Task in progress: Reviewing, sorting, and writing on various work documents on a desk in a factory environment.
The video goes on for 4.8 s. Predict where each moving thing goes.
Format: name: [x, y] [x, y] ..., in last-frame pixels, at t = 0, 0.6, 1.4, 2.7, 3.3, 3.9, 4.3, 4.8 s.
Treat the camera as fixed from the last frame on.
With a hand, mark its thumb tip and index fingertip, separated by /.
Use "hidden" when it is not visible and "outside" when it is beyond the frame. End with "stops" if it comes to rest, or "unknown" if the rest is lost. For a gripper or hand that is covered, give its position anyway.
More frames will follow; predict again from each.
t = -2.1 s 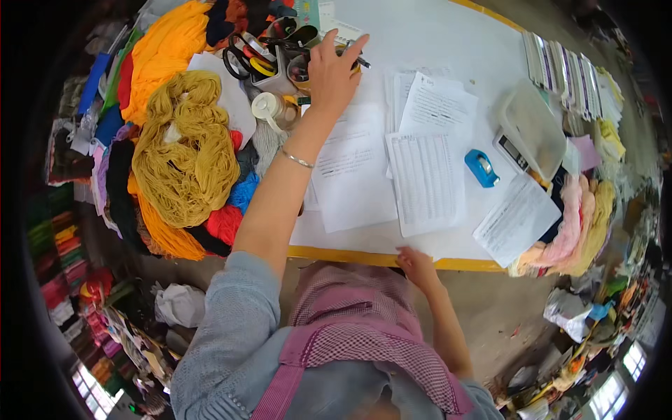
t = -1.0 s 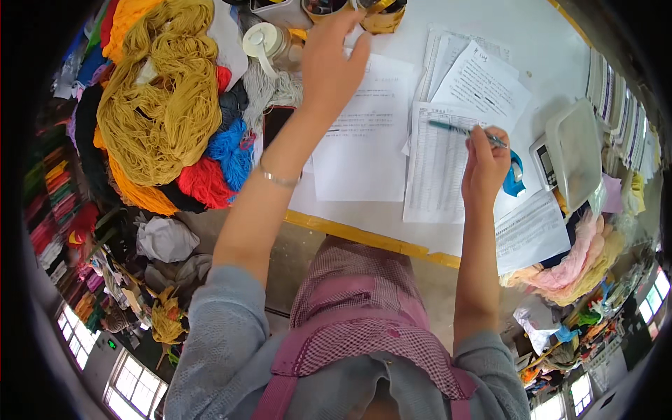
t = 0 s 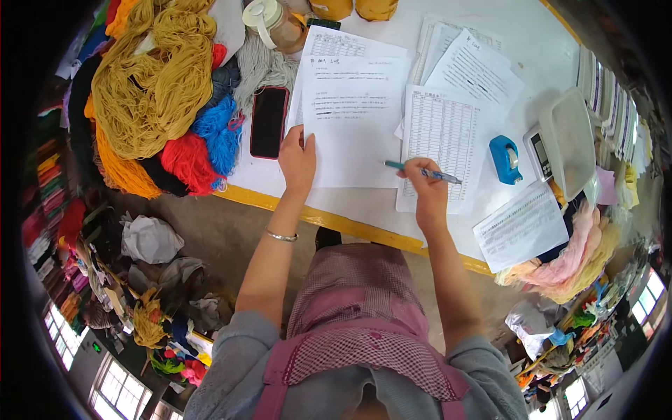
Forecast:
blue patterned pen: [422, 171] [408, 151] [381, 149] [401, 151] [405, 150] [407, 148] [409, 150] [419, 145]
handwritten sheet with two short paragraphs: [354, 121] [343, 134] stops
left hand: [312, 137]/[306, 129] [310, 154]/[310, 136] [308, 156]/[310, 139] unknown
right hand: [409, 166]/[407, 163] [385, 137]/[390, 133] [363, 132]/[368, 128] [384, 129]/[388, 129] [387, 128]/[392, 130] [388, 127]/[393, 130] [390, 128]/[394, 131] [396, 125]/[398, 130]

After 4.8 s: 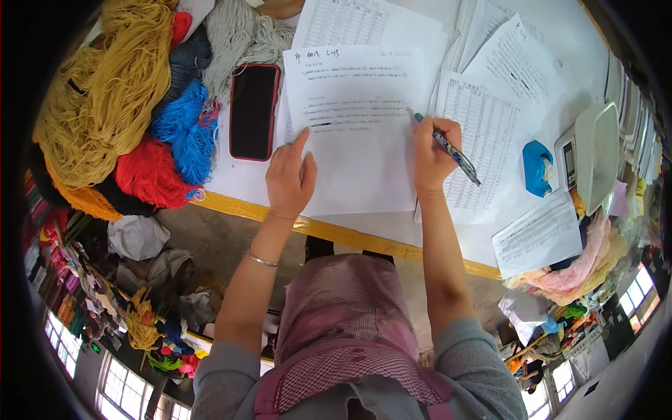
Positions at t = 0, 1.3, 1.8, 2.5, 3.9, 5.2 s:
blue patterned pen: [449, 148] [404, 122] [413, 129] [469, 142] [612, 356] outside
handwritten sheet with two short paragraphs: [355, 126] [388, 124] [419, 107] [437, 136] [596, 325] [610, 388]
printed table sheet: [357, 25] [346, 82] [359, 111] hidden [639, 227] hidden
handwritten sheet with one long list: hidden hidden [358, 49] [327, 110] [350, 245] [530, 325]
left hand: [307, 155]/[305, 130] [309, 88]/[295, 75] [379, 159]/[381, 144] [271, 114]/[267, 128] [151, 264]/[164, 234] [143, 319]/[152, 262]
right hand: [421, 120]/[424, 125] [400, 134]/[405, 135] [404, 135]/[413, 135] [451, 144]/[460, 164] [603, 348]/[593, 359] unknown

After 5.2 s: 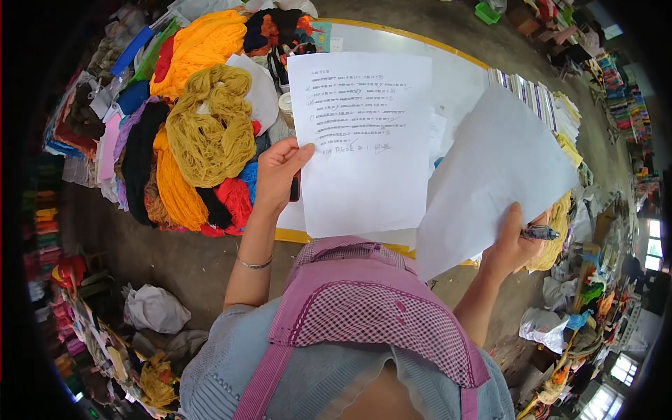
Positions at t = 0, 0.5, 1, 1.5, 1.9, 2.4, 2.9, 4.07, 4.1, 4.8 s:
blue patterned pen: [538, 232] [545, 234] [550, 242] [553, 247] [548, 247] [546, 243] [546, 240] [538, 236] [538, 234] [419, 160]
handwritten sheet with two short paragraphs: [491, 176] [493, 186] [493, 188] [494, 192] [493, 195] [485, 194] [484, 197] [482, 192] [481, 192] [408, 178]
handwritten sheet with one long list: [362, 145] [364, 142] [364, 143] [368, 144] [371, 146] [372, 147] [369, 149] [374, 151] [375, 151] [368, 146]
left hand: [310, 148]/[314, 143] [311, 143]/[315, 140] [311, 142]/[315, 140] [313, 144]/[317, 142] [317, 144]/[321, 141] [320, 143]/[323, 141] [318, 143]/[322, 141] [324, 145]/[326, 143] [324, 145]/[327, 144] [345, 157]/[348, 153]
right hand: [514, 206]/[533, 189] [520, 207]/[530, 190] [521, 210]/[532, 195] [523, 217]/[535, 199] [522, 212]/[522, 219] [512, 208]/[516, 218] [513, 207]/[516, 209] [502, 202]/[509, 213] [499, 200]/[507, 211] [401, 163]/[412, 158]

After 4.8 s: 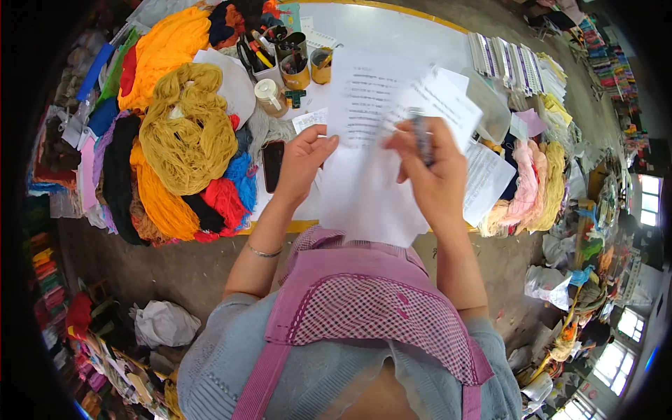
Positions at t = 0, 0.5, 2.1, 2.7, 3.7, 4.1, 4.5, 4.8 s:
blue patterned pen: [421, 138] hidden [396, 133] [369, 145] [420, 152] [426, 161] [442, 193] [447, 197]
handwritten sheet with two short paragraphs: [412, 157] [384, 191] [360, 168] [328, 172] [341, 168] stops
handwritten sheet with one long list: [359, 126] [356, 149] hidden hidden hidden hidden hidden hidden
bundle of printed table sheets: hidden [401, 124] [401, 124] [401, 124] [396, 149] [400, 150] [412, 177] [418, 183]
handwritten sheet with blacked-out words: hidden [402, 95] [402, 95] [402, 95] [402, 95] [403, 100] [396, 113] [392, 114]
left hand: [336, 140]/[338, 135] [350, 178]/[353, 174] [315, 177]/[310, 169] [304, 169]/[301, 164] [334, 122]/[334, 117] [371, 112]/[367, 109] [363, 121]/[360, 123] [361, 122]/[359, 128]
right hand: [402, 143]/[413, 136] [431, 181]/[424, 194] [378, 149]/[381, 134] [362, 155]/[362, 153] [414, 164]/[426, 156] [422, 169]/[431, 166] [436, 198]/[445, 201] [440, 204]/[449, 207]

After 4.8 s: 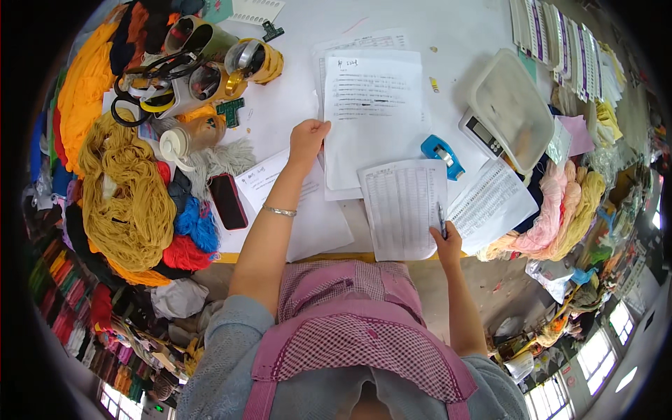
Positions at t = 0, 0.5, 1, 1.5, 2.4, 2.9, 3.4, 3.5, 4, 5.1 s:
blue patterned pen: [442, 220] [442, 219] [439, 216] [435, 213] [430, 207] [431, 206] [453, 204] [447, 195] [397, 113] [393, 105]
bundle of printed table sheets: [405, 209] [402, 205] [398, 202] [395, 197] [390, 193] [389, 193] [384, 192] stops
left hand: [330, 123]/[330, 130] [332, 131]/[326, 126] [332, 132]/[322, 115] [334, 121]/[326, 111] [332, 122]/[327, 126] [331, 124]/[326, 127] [332, 125]/[326, 132] stops
right hand: [432, 229]/[442, 234] [431, 227]/[439, 233] [428, 225]/[436, 230] [421, 222]/[429, 226] [419, 215]/[423, 217] [421, 214]/[426, 219] [443, 199]/[438, 198] [441, 183]/[430, 183] [382, 102]/[386, 99] [377, 95]/[383, 97]

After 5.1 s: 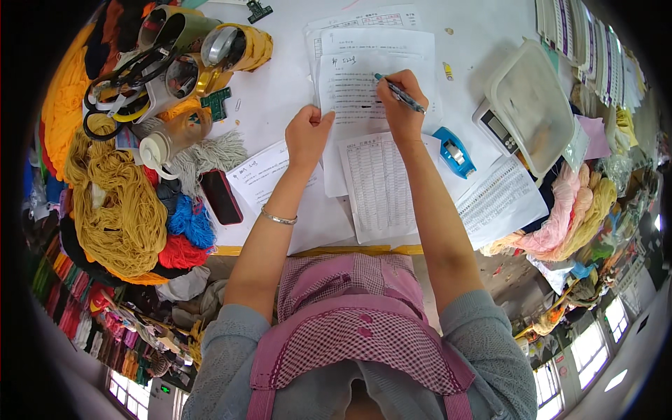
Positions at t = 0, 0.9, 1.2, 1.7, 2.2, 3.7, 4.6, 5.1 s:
blue patterned pen: [400, 92] [405, 95] [417, 105] [455, 151] [483, 156] [443, 185] [445, 178] [442, 177]
bundle of printed table sheets: [384, 186] [384, 186] [384, 186] [384, 186] [384, 186] [402, 189] stops
blue tape dispenser: [454, 152] [454, 152] [454, 152] [451, 149] [477, 151] stops
left hand: [332, 114]/[321, 123] [332, 115]/[320, 123] [334, 115]/[321, 122] [332, 113]/[320, 118] [333, 119]/[323, 122] [329, 144]/[326, 142] stops
right hand: [382, 82]/[389, 83] [387, 81]/[393, 84] [397, 90]/[401, 94] [445, 160]/[469, 141] [468, 159]/[491, 152] [437, 187]/[441, 193] [436, 180]/[440, 187] [435, 180]/[439, 186]

